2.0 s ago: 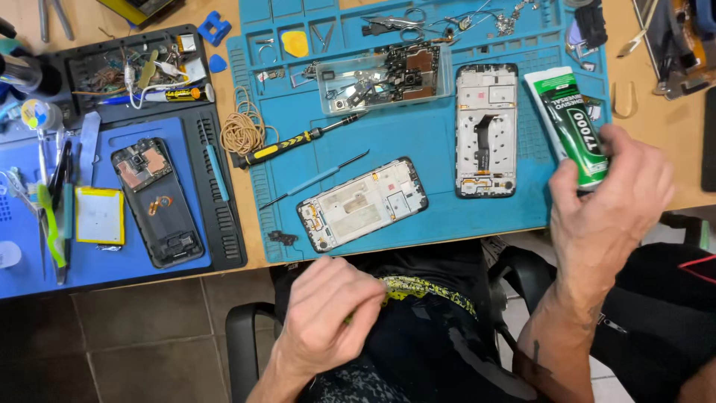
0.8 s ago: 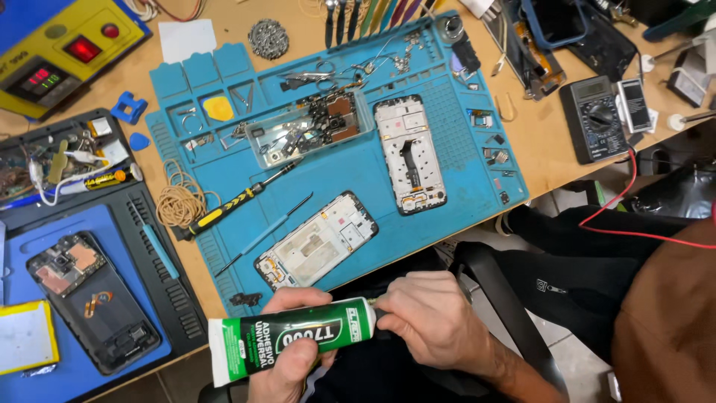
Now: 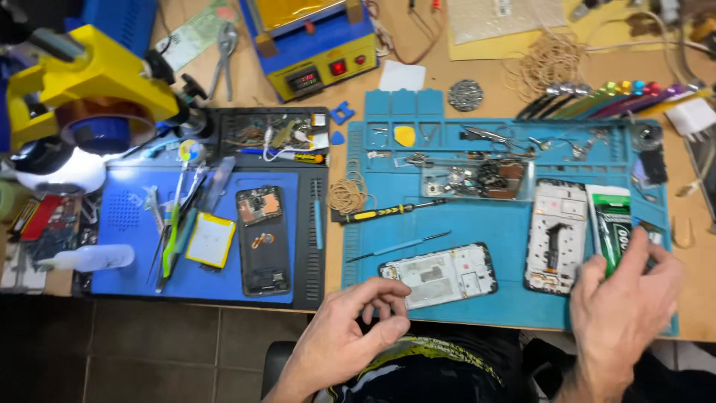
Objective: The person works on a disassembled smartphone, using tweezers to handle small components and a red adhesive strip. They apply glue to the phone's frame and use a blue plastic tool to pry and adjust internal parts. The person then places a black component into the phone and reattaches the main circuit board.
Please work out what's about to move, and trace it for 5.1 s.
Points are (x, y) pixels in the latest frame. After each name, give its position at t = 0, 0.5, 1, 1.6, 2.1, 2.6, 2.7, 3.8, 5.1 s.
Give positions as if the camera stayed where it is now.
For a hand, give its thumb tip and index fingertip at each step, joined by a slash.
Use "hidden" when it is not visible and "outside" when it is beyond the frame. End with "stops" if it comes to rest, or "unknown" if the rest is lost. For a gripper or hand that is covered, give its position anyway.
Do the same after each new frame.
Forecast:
green and white T7000 glue tube: (612, 227) (621, 233) (630, 239) stops
red adhesive tape roll: hidden hidden hidden hidden outside (460, 334) (458, 331) (447, 313) (451, 307)
left hand: (404, 316)/(412, 291) (307, 274)/(303, 257) (321, 293)/(328, 290) (383, 274)/(354, 280) (367, 302)/(367, 292) (411, 306)/(414, 297) (408, 301)/(410, 292) (409, 286)/(412, 283) (401, 277)/(411, 276)
right hand: (605, 257)/(643, 227) (543, 265)/(557, 229) (506, 261)/(498, 231) unknown

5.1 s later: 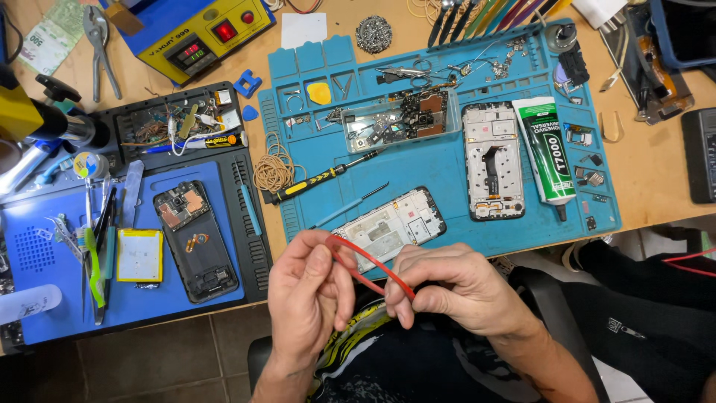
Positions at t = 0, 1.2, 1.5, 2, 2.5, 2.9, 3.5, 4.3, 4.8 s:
red adhesive tape roll: (371, 266) (361, 283) (378, 307) (388, 308) (391, 313) (390, 313) (388, 310) (390, 316) (376, 299)
left hand: (324, 250)/(337, 245) (330, 269)/(337, 265) (368, 327)/(367, 300) (384, 325)/(377, 288) (381, 313)/(368, 294) (386, 311)/(367, 299) (381, 305)/(360, 304) (377, 323)/(363, 308) (358, 307)/(352, 294)
right hand: (411, 301)/(389, 305) (390, 301)/(378, 306) (395, 284)/(387, 301) (386, 281)/(386, 302) (384, 283)/(386, 301) (382, 289)/(387, 302) (380, 288)/(385, 305) (383, 283)/(386, 310) (379, 267)/(369, 265)

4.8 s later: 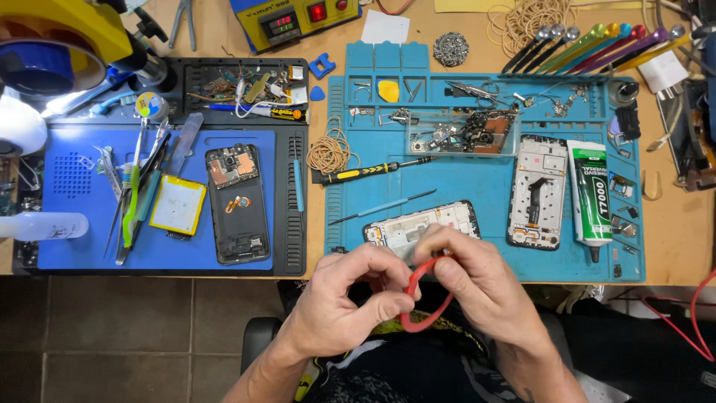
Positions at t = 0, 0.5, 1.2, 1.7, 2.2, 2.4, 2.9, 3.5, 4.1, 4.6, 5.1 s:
red adhesive tape roll: (427, 294) (337, 245) (252, 250) (264, 254) (345, 244) (385, 238) (436, 220) (422, 196) (423, 195) (409, 200) (418, 198)
small metal scissors: (477, 92) (477, 92) (477, 92) (477, 92) (477, 92) (477, 92) (477, 92) (454, 95) (454, 101) (466, 208) (460, 215)
left hand: (412, 298)/(404, 285) (342, 265)/(333, 261) (267, 285)/(246, 283) (262, 283)/(245, 273) (339, 271)/(339, 268) (374, 263)/(367, 265) (428, 241)/(416, 232) (424, 213)/(416, 201) (416, 215)/(406, 194) (409, 223)/(401, 202) (420, 228)/(414, 208)
right hand: (441, 263)/(418, 262) (420, 218)/(414, 205) (296, 183)/(291, 171) (494, 210)/(510, 151) (549, 275)/(556, 233) (574, 278)/(592, 231) (618, 228)/(609, 218) (481, 138)/(483, 98) (480, 106)/(480, 100) (477, 229)/(468, 206) (477, 234)/(468, 207)

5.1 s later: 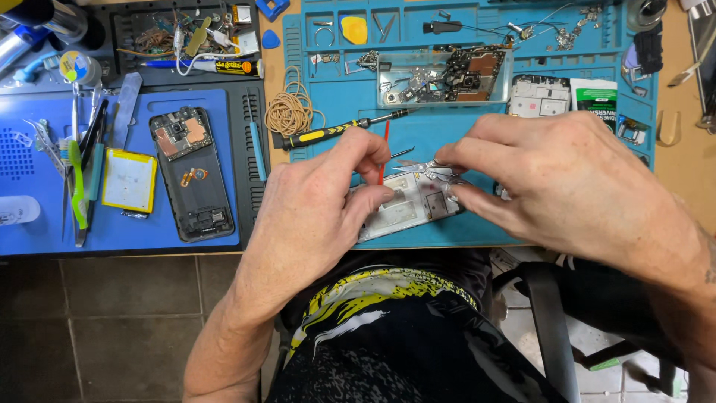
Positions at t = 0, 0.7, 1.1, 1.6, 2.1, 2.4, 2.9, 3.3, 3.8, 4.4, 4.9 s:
red adhesive tape roll: (384, 154) (391, 155) (390, 154) (393, 165) (415, 181) (475, 235) (440, 230) stops
small metal scissors: (434, 172) (421, 176) (422, 175) (464, 172) (442, 207) (559, 208) (479, 202) (478, 204) (481, 205) stops
left hand: (388, 190)/(378, 167) (395, 197)/(387, 170) (393, 197)/(387, 171) (385, 197)/(376, 159) (385, 194)/(366, 161) (359, 241)/(365, 243) (351, 229)/(355, 236) (353, 229)/(355, 228) (353, 232)/(350, 227) (353, 230)/(352, 227) (352, 227)/(343, 241)
right hand: (456, 193)/(446, 162) (447, 191)/(435, 164) (449, 188)/(434, 165) (486, 185)/(472, 158) (417, 204)/(422, 168) (513, 224)/(514, 198) (456, 213)/(445, 205) (454, 212)/(445, 208) stops

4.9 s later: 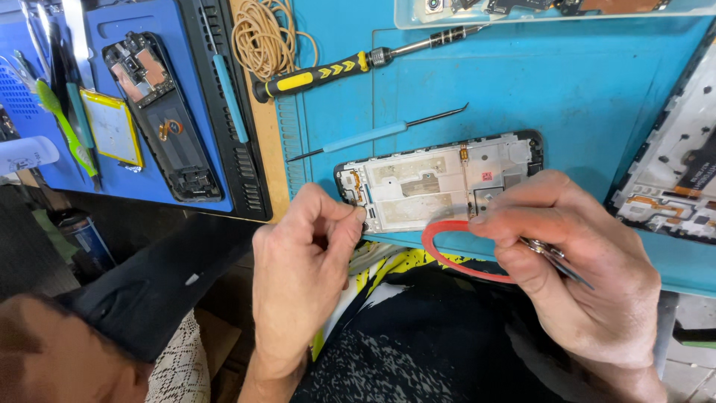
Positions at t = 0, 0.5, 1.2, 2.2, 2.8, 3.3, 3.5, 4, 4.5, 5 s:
red adhesive tape roll: (474, 251) (485, 252) (486, 252) (444, 281) (228, 24) outside outside outside stops
small metal scissors: (550, 253) (558, 239) (552, 225) outside outside outside outside outside stops
blue double-ended pry tool: (229, 98) (229, 98) (229, 98) (229, 98) hidden hidden hidden hidden (239, 85) (199, 303)
phone frame with silver interior: (439, 182) (439, 182) (439, 182) (439, 182) (439, 182) (439, 182) (439, 182) (443, 193) (443, 188) (460, 185)
left hand: (358, 211)/(341, 233) (330, 213)/(311, 232) (359, 205)/(340, 225) (400, 274)/(398, 263) (186, 73)/(192, 67) outside outside (229, 219)/(233, 217) (250, 116)/(237, 129) (246, 270)/(258, 252)
right hand: (504, 241)/(493, 225) (506, 234)/(495, 219) (505, 227)/(491, 211) outside/(705, 261) outside outside outside (436, 220)/(431, 189) (399, 228)/(430, 170) (421, 225)/(442, 167)

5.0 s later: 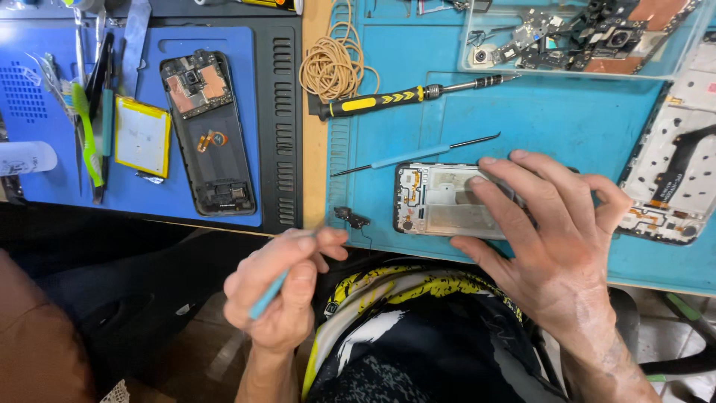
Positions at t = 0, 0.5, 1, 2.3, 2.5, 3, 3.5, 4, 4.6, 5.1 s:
blue double-ended pry tool: (268, 294) (321, 224) (330, 162) (279, 141) (275, 141) (322, 272) (329, 271) stops
small black phone component: (351, 217) (370, 195) (392, 170) (351, 138) (351, 127) (353, 135) stops
left hand: (313, 263)/(319, 249) (334, 217)/(344, 246) (381, 156)/(345, 161) (335, 122)/(311, 142) (330, 124)/(309, 130) (344, 309)/(355, 239) (389, 238)/(378, 235) (393, 233)/(383, 232) stops
right hand: (449, 236)/(475, 181) (450, 233)/(484, 187) (459, 240)/(479, 199) (483, 203)/(497, 175) (475, 212)/(492, 182) (445, 224)/(457, 202) (452, 205)/(433, 212) stops

